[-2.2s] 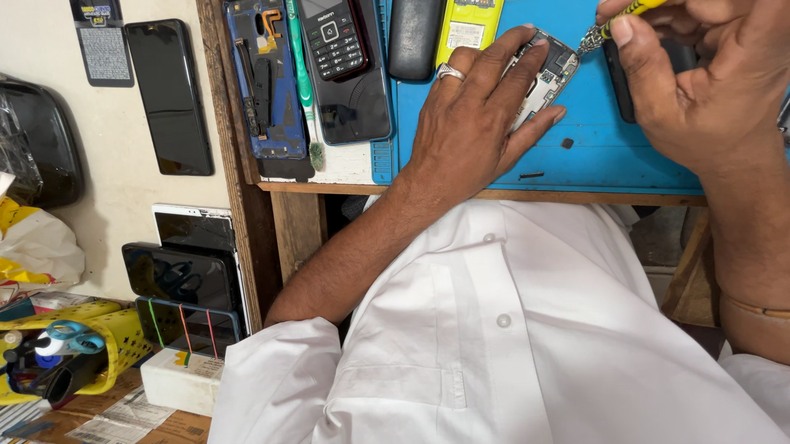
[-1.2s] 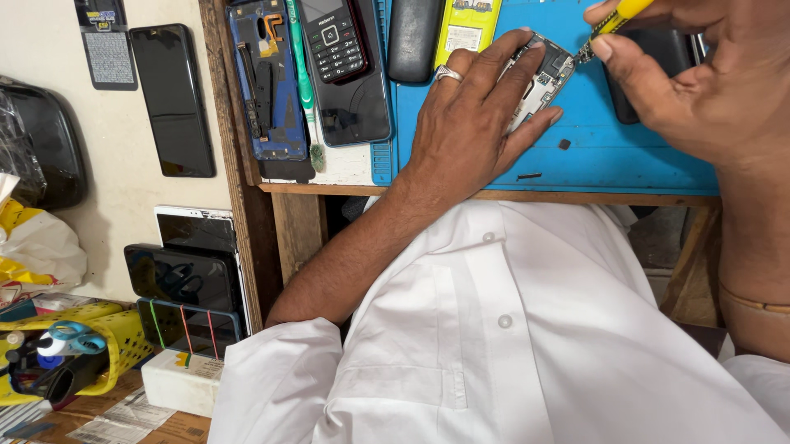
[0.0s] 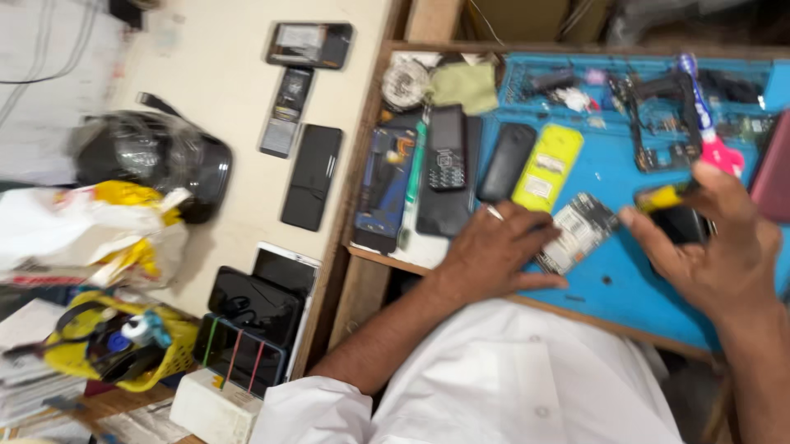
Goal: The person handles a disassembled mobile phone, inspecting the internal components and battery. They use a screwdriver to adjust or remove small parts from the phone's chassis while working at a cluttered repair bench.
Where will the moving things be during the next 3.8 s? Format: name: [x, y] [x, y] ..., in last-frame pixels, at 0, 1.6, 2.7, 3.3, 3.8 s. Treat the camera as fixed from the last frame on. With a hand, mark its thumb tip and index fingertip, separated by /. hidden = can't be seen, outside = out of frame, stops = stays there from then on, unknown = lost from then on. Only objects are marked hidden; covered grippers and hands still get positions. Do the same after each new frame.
left hand: [564, 288]/[557, 230] [568, 278]/[556, 222] [606, 259]/[602, 236] [607, 237]/[612, 226] [610, 235]/[619, 222]

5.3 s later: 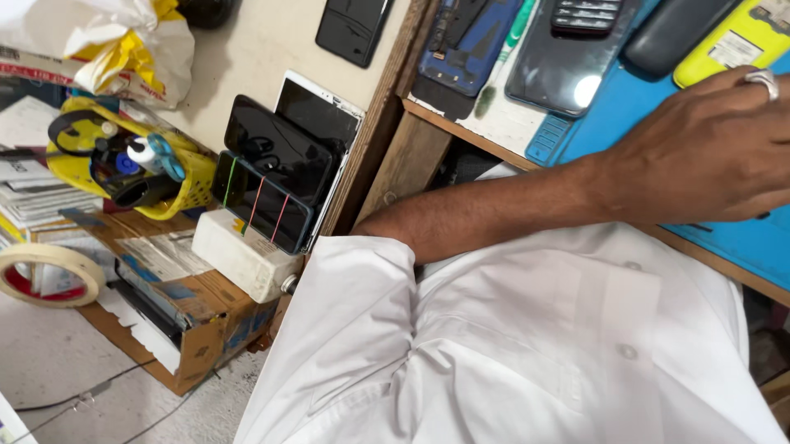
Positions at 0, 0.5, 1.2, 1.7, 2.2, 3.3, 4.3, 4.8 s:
left hand: outside [764, 182]/[739, 160] outside outside outside outside outside outside

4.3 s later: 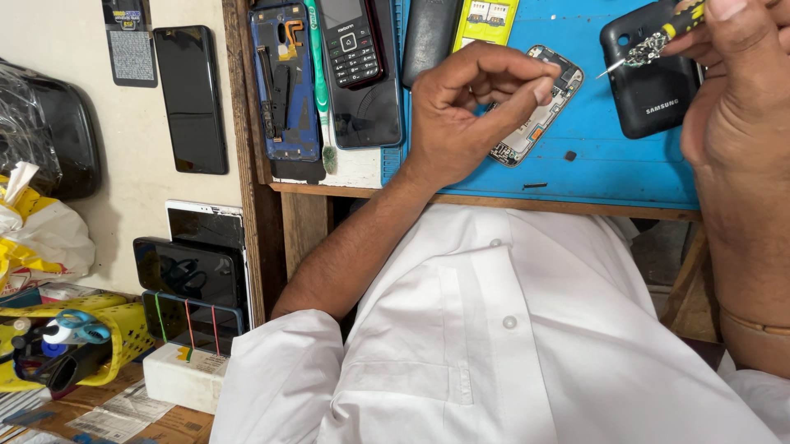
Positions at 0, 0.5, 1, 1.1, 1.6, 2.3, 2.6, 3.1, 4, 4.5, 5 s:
yellow precision screwdriver: [695, 17] [689, 25] [680, 31] [673, 32] [681, 30] [680, 33] [680, 37] [679, 42] [640, 37] stops
left hand: [538, 95]/[535, 78] [557, 112]/[545, 105] [557, 112]/[552, 94] [556, 111]/[551, 92] [554, 110]/[547, 86] [556, 112]/[545, 77] [556, 111]/[547, 74] [557, 112]/[547, 73] [542, 95]/[542, 86] stops
right hand: [723, 29]/[693, 42] [703, 49]/[698, 51] [691, 50]/[687, 54] [684, 52]/[679, 55] [695, 50]/[681, 54] [661, 72]/[666, 53] [652, 72]/[662, 52] [652, 82]/[670, 59] [629, 61]/[655, 42] [621, 67]/[656, 42] [610, 68]/[653, 39]

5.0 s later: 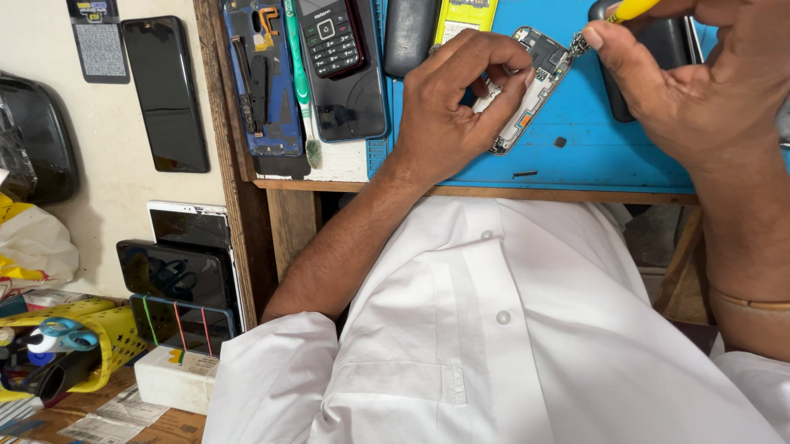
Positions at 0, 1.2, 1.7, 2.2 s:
yellow precision screwdriver: [630, 10] [607, 20] [592, 26] [601, 37]
right hand: [598, 45]/[643, 10] [572, 62]/outside [560, 60]/outside [570, 64]/outside

